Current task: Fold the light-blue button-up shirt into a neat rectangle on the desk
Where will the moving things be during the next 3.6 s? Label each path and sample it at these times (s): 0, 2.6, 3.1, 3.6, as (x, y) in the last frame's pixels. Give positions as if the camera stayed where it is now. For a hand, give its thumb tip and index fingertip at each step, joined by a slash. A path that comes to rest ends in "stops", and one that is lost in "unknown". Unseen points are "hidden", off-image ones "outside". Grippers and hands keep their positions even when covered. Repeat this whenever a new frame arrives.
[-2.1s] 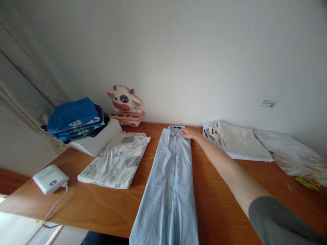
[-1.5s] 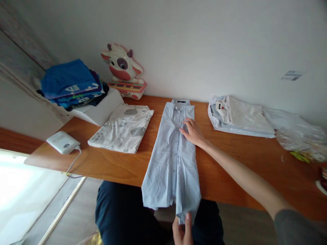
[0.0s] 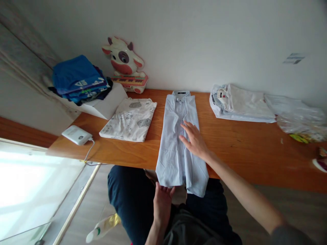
light-blue button-up shirt: (181, 142) (192, 139) stops
right hand: (179, 136)/(179, 123) (182, 156)/(179, 140) stops

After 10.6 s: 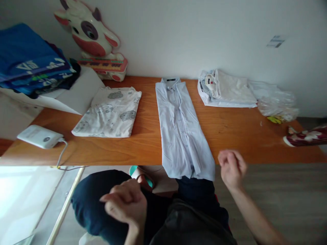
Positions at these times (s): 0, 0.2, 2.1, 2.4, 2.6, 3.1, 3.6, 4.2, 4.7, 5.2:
light-blue button-up shirt: (183, 131) (184, 131) (177, 130) (179, 129) (179, 127) (187, 138) (191, 145) (190, 147) (192, 150) (191, 150)
left hand: (120, 189)/(138, 193) (170, 170)/(168, 167) unknown
right hand: (227, 153)/(219, 152) (225, 172)/(221, 169) (186, 109)/(188, 102) (199, 120)/(204, 111) (202, 144)/(203, 132) (207, 149)/(206, 141) (212, 158)/(207, 147) (214, 156)/(208, 144) (216, 162)/(206, 144) (214, 160)/(207, 142)

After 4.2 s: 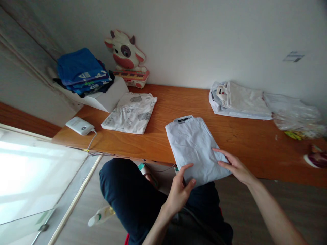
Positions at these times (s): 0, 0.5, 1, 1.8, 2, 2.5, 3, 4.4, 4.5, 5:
light-blue button-up shirt: (196, 150) (197, 154) (197, 154) (200, 140) (196, 124) (195, 128) (194, 128) (192, 132) (191, 134) (192, 131)
left hand: (195, 179)/(192, 165) (196, 182)/(188, 158) (196, 197)/(190, 176) (191, 159)/(190, 141) (183, 137)/(184, 121) (185, 149)/(178, 126) (183, 153)/(176, 142) (179, 146)/(176, 147) (180, 146)/(177, 147) (181, 144)/(178, 134)
right hand: (219, 161)/(214, 149) (220, 167)/(212, 149) (219, 166)/(213, 147) (218, 154)/(218, 137) (208, 137)/(212, 122) (211, 147)/(214, 125) (215, 150)/(217, 138) (208, 150)/(211, 133) (209, 150)/(211, 132) (209, 149)/(210, 129)

